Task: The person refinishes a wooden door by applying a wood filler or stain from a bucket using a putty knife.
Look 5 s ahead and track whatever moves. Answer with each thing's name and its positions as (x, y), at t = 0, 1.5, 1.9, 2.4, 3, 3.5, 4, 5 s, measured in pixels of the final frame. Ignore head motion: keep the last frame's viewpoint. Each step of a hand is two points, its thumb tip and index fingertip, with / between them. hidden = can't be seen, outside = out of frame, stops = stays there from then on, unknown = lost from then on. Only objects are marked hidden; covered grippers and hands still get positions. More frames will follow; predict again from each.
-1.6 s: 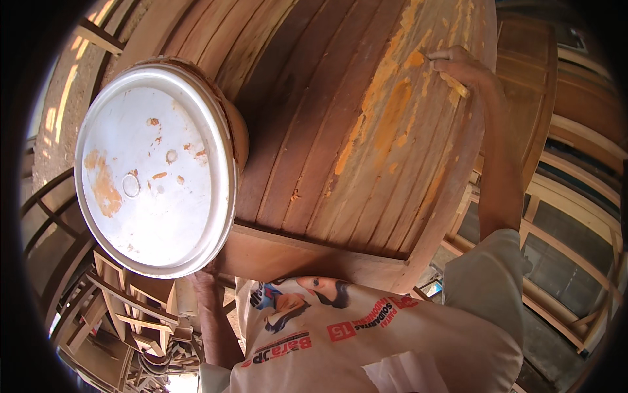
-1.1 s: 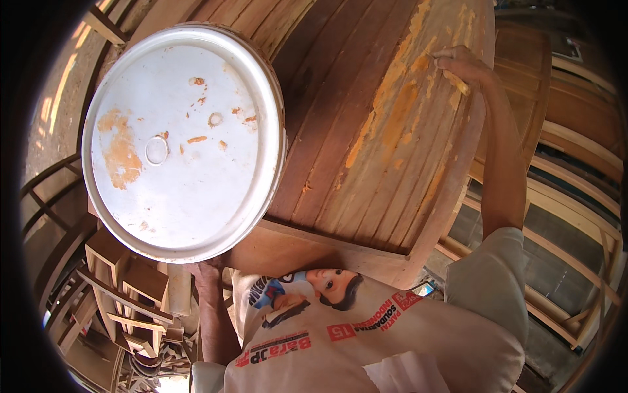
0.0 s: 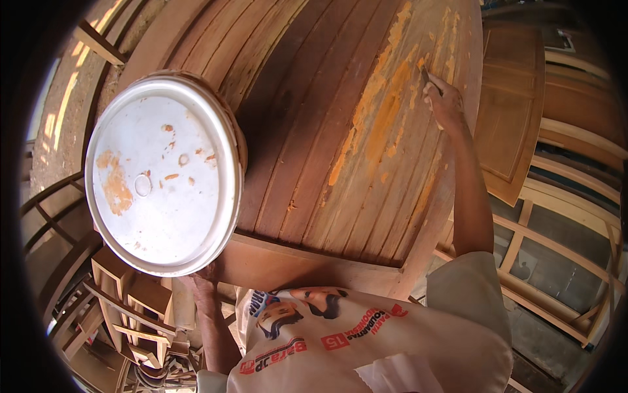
putty knife with wooden handle: (430, 88) (411, 185) (428, 91) (424, 102) (387, 172) (385, 179) (362, 218) (345, 254)
left hand: (202, 242)/(185, 232) (203, 227)/(179, 217) (197, 233)/(179, 221) (195, 234)/(174, 224) (197, 227)/(173, 215) (200, 226)/(177, 213) (204, 226)/(181, 210) (208, 226)/(184, 210)
right hand: (429, 87)/(427, 75) (405, 177)/(400, 161) (431, 92)/(427, 90) (426, 101)/(421, 100) (390, 181)/(386, 160) (384, 181)/(384, 162) (357, 214)/(360, 201) (342, 249)/(344, 231)

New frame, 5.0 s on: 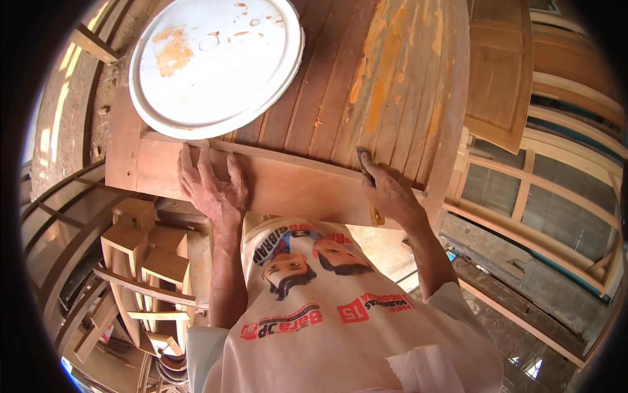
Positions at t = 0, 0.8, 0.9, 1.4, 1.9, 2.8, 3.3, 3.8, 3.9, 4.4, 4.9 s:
putty knife with wooden handle: (369, 177) (382, 150) (378, 157) (388, 111) (380, 159) (387, 143) (383, 172) (384, 124) (386, 141) (411, 147) (414, 213)
left hand: (230, 157)/(206, 141) (221, 157)/(202, 141) (216, 159)/(200, 143) (207, 160)/(194, 148) (211, 157)/(196, 146) (208, 158)/(194, 148) (205, 162)/(192, 149) (205, 165)/(191, 150) (205, 164)/(191, 150) (205, 167)/(190, 151) (218, 174)/(203, 149)
right hand: (366, 170)/(365, 155) (385, 163)/(377, 144) (382, 165)/(373, 146) (395, 125)/(386, 107) (390, 167)/(376, 151) (397, 157)/(385, 137) (390, 173)/(378, 153) (390, 139)/(383, 120) (392, 143)/(383, 125) (411, 149)/(407, 132) (404, 217)/(419, 202)

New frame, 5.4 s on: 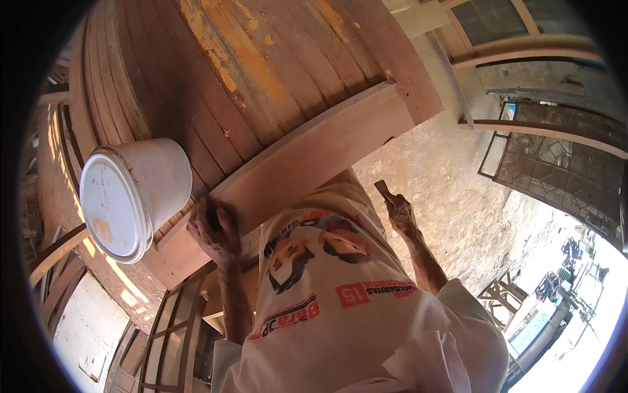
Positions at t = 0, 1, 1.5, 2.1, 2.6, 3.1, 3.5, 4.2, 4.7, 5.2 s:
putty knife with wooden handle: (389, 198) (379, 155) (331, 72) (256, 38) (248, 44) (241, 38) (234, 36) (230, 44) (205, 66) (106, 108)
round white bucket lid: (112, 206) (112, 206) (112, 206) (112, 206) (112, 206) (112, 206) (112, 206) (112, 206) (112, 206) (102, 217)
left hand: (221, 209)/(205, 197) (225, 209)/(210, 199) (223, 225)/(199, 222) (222, 220)/(198, 222) (222, 220)/(199, 220) (223, 220)/(199, 221) (223, 220)/(199, 220) (220, 218)/(199, 218) (170, 237)/(122, 260) (131, 261)/(109, 252)
right hand: (388, 197)/(387, 184) (388, 159)/(379, 156) (339, 70)/(324, 74) (262, 34)/(253, 35) (261, 33)/(246, 37) (252, 29)/(241, 32) (250, 26)/(240, 31) (252, 40)/(242, 40) (211, 68)/(204, 70) (113, 116)/(114, 102)

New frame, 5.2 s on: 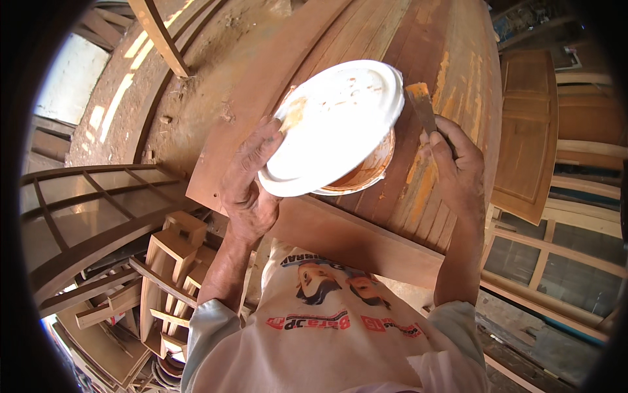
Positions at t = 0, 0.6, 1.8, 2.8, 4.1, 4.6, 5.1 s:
putty knife with wooden handle: (427, 120) hidden (443, 166) (438, 137) (426, 176) (436, 150) (415, 203)
round white bucket lid: (332, 126) (302, 101) (340, 140) (334, 137) stops
left hand: (295, 176)/(285, 137) (256, 160)/(259, 130) (339, 199)/(294, 138) (311, 198)/(313, 173) (324, 193)/(312, 162) (340, 195)/(309, 154) (285, 200)/(261, 170)
right hand: (431, 138)/(426, 123) (332, 163)/(340, 167) (444, 169)/(440, 163) (437, 138)/(434, 134) (426, 173)/(422, 163) (431, 147)/(435, 149) (416, 198)/(416, 196)

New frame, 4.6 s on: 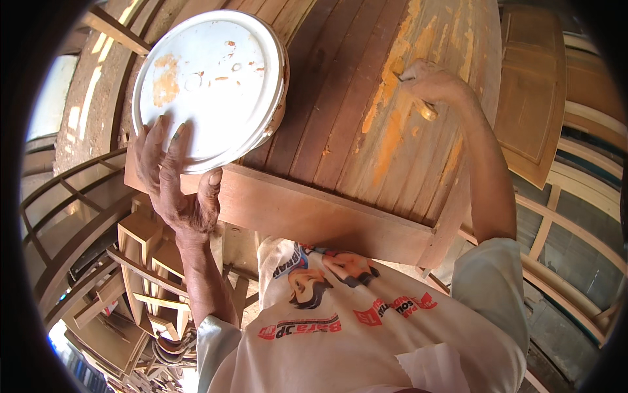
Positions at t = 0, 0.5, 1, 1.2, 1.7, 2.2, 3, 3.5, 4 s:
putty knife with wooden handle: (412, 90) (381, 159) (400, 132) (404, 112) (396, 192) (387, 137) (229, 106) (276, 83) hidden
round white bucket lid: (207, 91) (207, 91) (207, 91) (207, 91) (207, 91) (169, 74) (149, 86) (143, 81) (150, 81)
left hand: (231, 166)/(183, 122) (183, 179)/(167, 147) (198, 163)/(191, 151) (199, 162)/(192, 152) (210, 180)/(153, 147) (164, 173)/(142, 155) (158, 166)/(148, 160) (154, 166)/(148, 157) (168, 158)/(157, 151)
right hand: (405, 86)/(412, 90) (380, 152)/(383, 149) (395, 134)/(397, 120) (397, 116)/(394, 109) (390, 192)/(388, 171) (395, 153)/(387, 130) (236, 104)/(257, 98) (278, 90)/(290, 92) (236, 118)/(235, 109)

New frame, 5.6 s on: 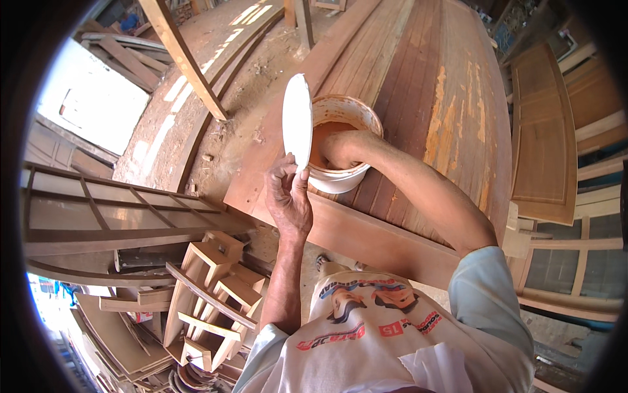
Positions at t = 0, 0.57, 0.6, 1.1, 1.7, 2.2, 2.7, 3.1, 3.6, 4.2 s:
putty knife with wooden handle: hidden (331, 127) (334, 125) (452, 177) (446, 195) (427, 206) (432, 203) (426, 231) (437, 186) (435, 188)
round white bucket lid: (297, 123) (285, 124) (286, 123) (332, 135) (334, 131) (336, 136) stops
left hand: (305, 171)/(297, 167) (289, 171)/(286, 168) (288, 171)/(286, 168) (336, 182)/(327, 168) (343, 168)/(335, 158) (330, 152)/(295, 126) (308, 155)/(283, 132) (299, 189)/(285, 177) (300, 185)/(293, 180) (294, 187)/(288, 187)
right hand: (334, 167)/(331, 162) (334, 127)/(343, 130) (336, 125)/(346, 128) (452, 176)/(449, 183) (446, 191)/(441, 192) (432, 213)/(429, 202) (431, 204)/(431, 203) (422, 228)/(421, 218) (441, 193)/(439, 184) (434, 193)/(432, 184)

